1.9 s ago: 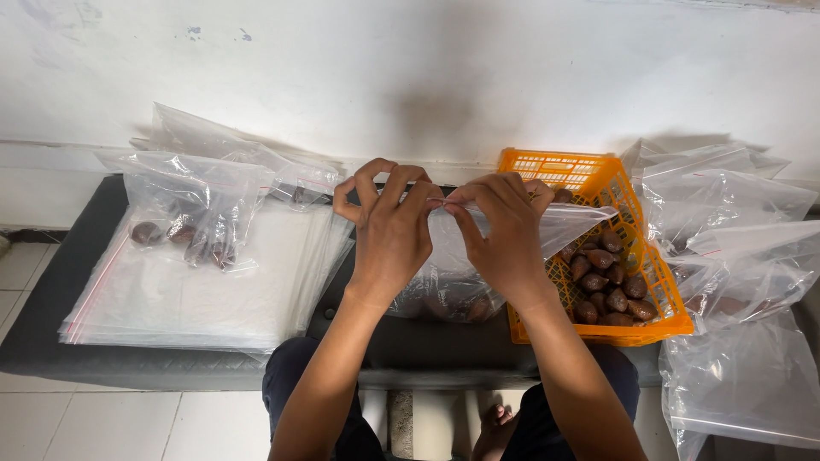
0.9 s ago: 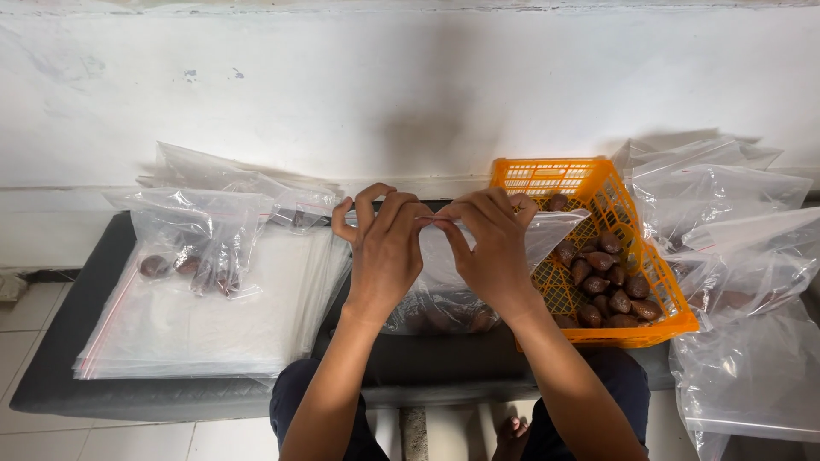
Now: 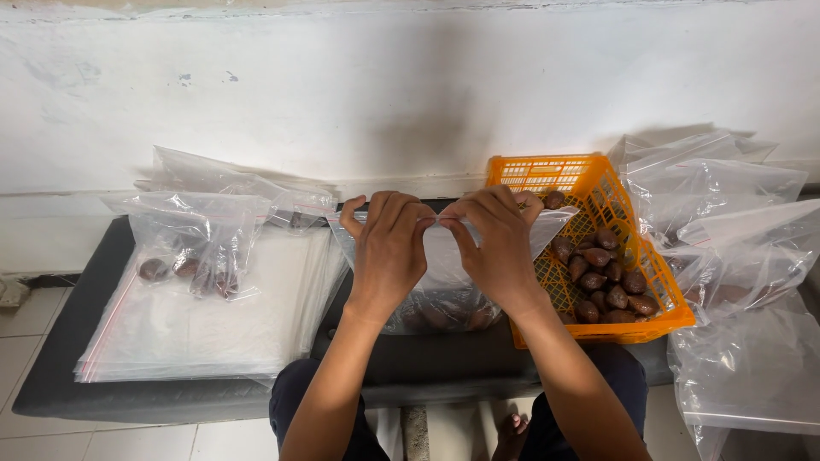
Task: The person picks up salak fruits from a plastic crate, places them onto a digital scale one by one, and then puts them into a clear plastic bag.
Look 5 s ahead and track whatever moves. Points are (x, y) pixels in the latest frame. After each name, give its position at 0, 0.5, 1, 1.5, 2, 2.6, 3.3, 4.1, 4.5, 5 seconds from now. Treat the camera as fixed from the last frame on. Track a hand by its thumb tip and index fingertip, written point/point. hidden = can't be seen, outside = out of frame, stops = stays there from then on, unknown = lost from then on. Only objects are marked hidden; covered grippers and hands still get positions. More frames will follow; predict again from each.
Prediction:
left hand: (428, 214)/(431, 220) (419, 211)/(420, 215) (414, 211)/(421, 217) (409, 212)/(417, 215) (409, 210)/(417, 216) (404, 208)/(412, 214) (409, 209)/(420, 216) (421, 216)/(426, 219) (424, 217)/(427, 222) (425, 218)/(428, 225)

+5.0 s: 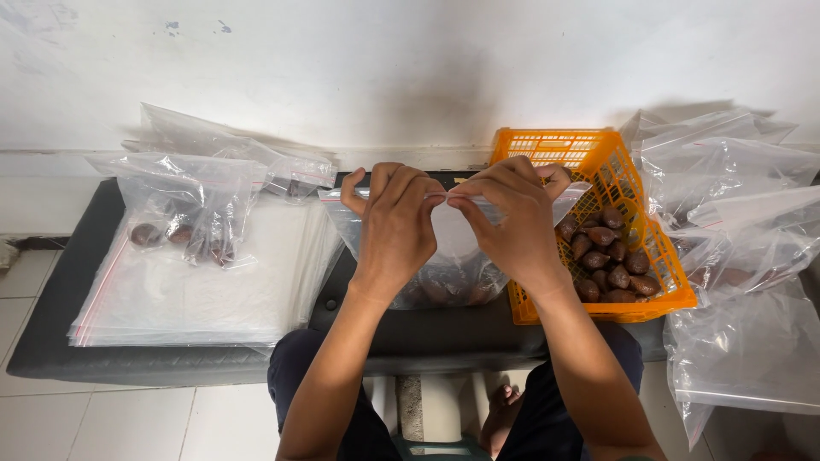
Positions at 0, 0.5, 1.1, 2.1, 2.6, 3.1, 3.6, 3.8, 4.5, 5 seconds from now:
clear zip bag of salak fruits: (452, 248) (451, 250) (454, 250) (452, 250) (445, 251) (443, 250) (443, 250) (442, 251) (439, 252) (435, 254)
left hand: (438, 190)/(442, 197) (440, 195)/(444, 198) (439, 195)/(441, 201) (446, 197)/(450, 200) (444, 196)/(451, 201) (451, 196)/(455, 200) (454, 195)/(455, 200) (447, 193)/(451, 199) (458, 197)/(459, 198) (463, 196)/(465, 202)
right hand: (453, 198)/(451, 196) (459, 202)/(458, 197) (476, 202)/(469, 195) (469, 196)/(464, 197) (464, 197)/(463, 200) (464, 199)/(464, 199) (465, 199)/(462, 199) (470, 202)/(466, 198) (479, 196)/(476, 197) (477, 199)/(471, 200)

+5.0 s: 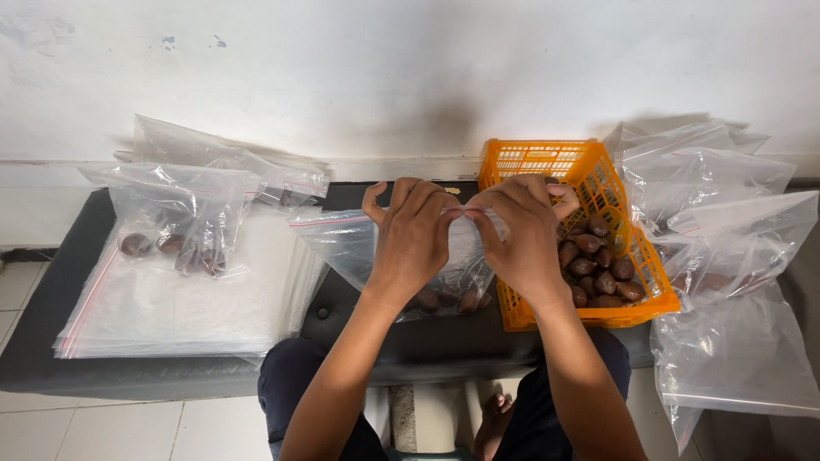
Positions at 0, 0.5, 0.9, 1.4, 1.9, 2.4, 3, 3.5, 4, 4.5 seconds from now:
left hand: (455, 206)/(458, 211) (461, 209)/(462, 211) (461, 206)/(463, 211) (456, 207)/(458, 213) (461, 208)/(461, 215) (460, 208)/(462, 212) (464, 212)/(465, 212) (465, 207)/(467, 214) (459, 203)/(463, 210) (475, 211)/(474, 216)
right hand: (470, 208)/(463, 209) (477, 208)/(478, 208) (477, 212)/(477, 211) (479, 215)/(480, 214) (477, 217)/(478, 209) (483, 211)/(480, 211) (481, 213)/(481, 213) (475, 217)/(474, 212) (482, 211)/(479, 210) (489, 210)/(484, 211)

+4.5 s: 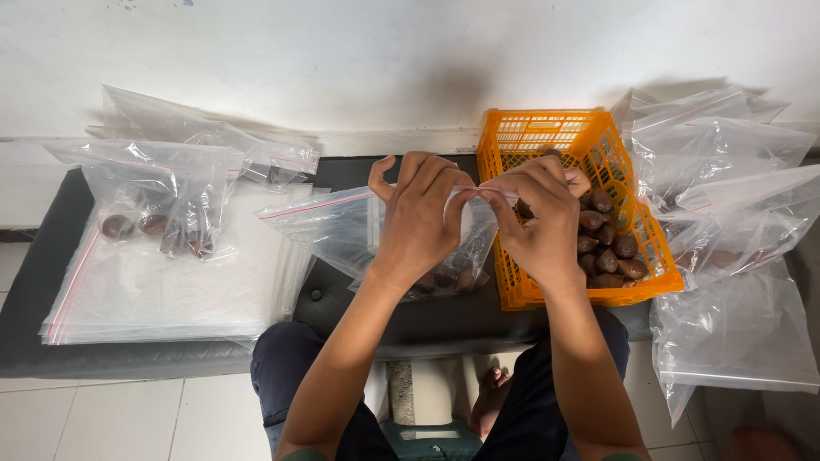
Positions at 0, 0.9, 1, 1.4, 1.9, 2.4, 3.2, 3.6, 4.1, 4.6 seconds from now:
left hand: (472, 185)/(470, 191) (498, 179)/(505, 183) (496, 175)/(505, 186) (496, 182)/(516, 197) (507, 182)/(517, 192) (506, 184)/(504, 193) (483, 176)/(487, 193) (477, 169)/(479, 187) (460, 171)/(461, 186) (462, 176)/(466, 185)
right hand: (487, 185)/(481, 186) (516, 183)/(513, 186) (517, 185)/(514, 188) (525, 187)/(523, 193) (529, 190)/(526, 193) (519, 191)/(518, 195) (508, 192)/(500, 191) (512, 183)/(505, 185) (504, 179)/(499, 184) (491, 181)/(485, 184)

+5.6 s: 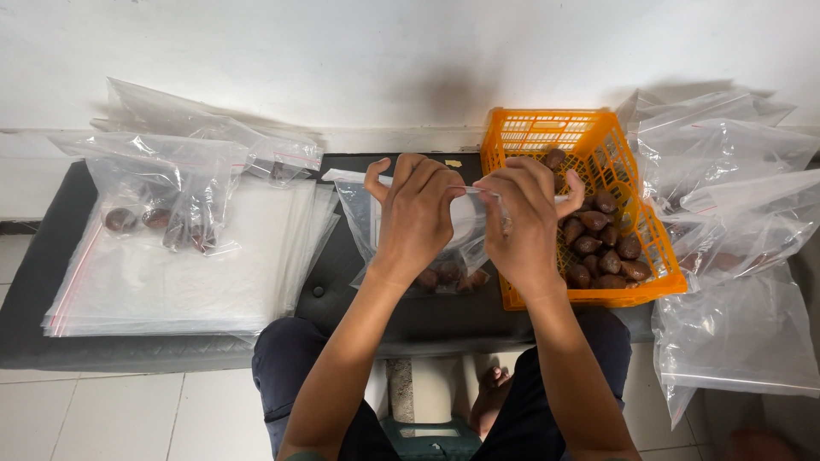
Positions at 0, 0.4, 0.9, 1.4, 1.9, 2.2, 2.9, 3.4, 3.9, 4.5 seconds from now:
clear zip bag of salak fruits: (438, 236) (448, 236) (451, 237) (454, 237) (455, 236) (455, 238) (456, 242) (456, 243) (446, 224) (445, 219)
left hand: (459, 181)/(461, 190) (451, 183)/(455, 190) (450, 183)/(454, 192) (440, 186)/(445, 195) (440, 186)/(444, 196) (433, 188)/(437, 193) (439, 187)/(445, 193) (435, 187)/(442, 189) (366, 160)/(369, 160) (350, 173)/(350, 164)
right hand: (481, 189)/(476, 189) (483, 187)/(478, 188) (479, 186)/(470, 188) (460, 197)/(457, 190) (456, 194)/(452, 192) (473, 190)/(469, 194) (452, 193)/(449, 195) (461, 189)/(455, 194) (521, 186)/(601, 145) (542, 192)/(539, 191)

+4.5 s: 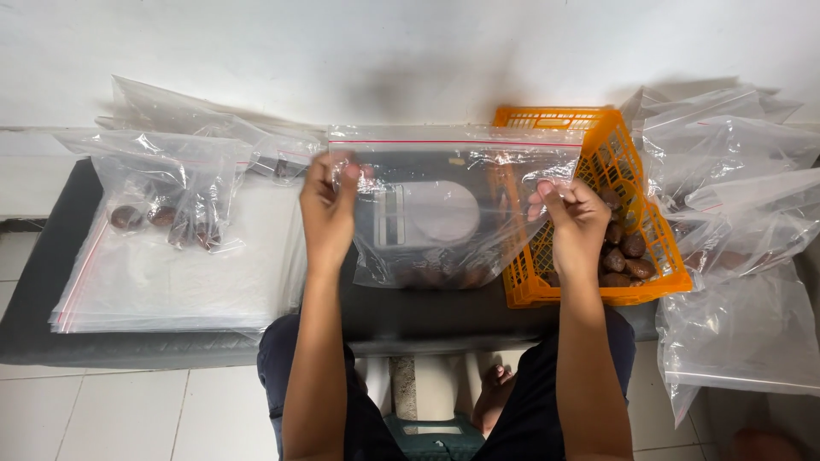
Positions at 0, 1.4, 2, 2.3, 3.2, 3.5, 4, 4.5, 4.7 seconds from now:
clear zip bag of salak fruits: (446, 211) (438, 252) (429, 257) (421, 262) (435, 264) (496, 243) (762, 266) outside (759, 168)
left hand: (352, 164)/(352, 156) (355, 220)/(347, 223) (355, 220)/(355, 224) (382, 228)/(371, 207) (416, 253)/(430, 255) (461, 244)/(469, 247) (458, 251)/(452, 226) (438, 252)/(433, 240) (436, 253)/(430, 242)
right hand: (543, 185)/(540, 183) (533, 226)/(525, 217) (438, 276)/(433, 238) (448, 253)/(439, 256) (463, 244)/(457, 244) (521, 228)/(503, 224) outside outside outside

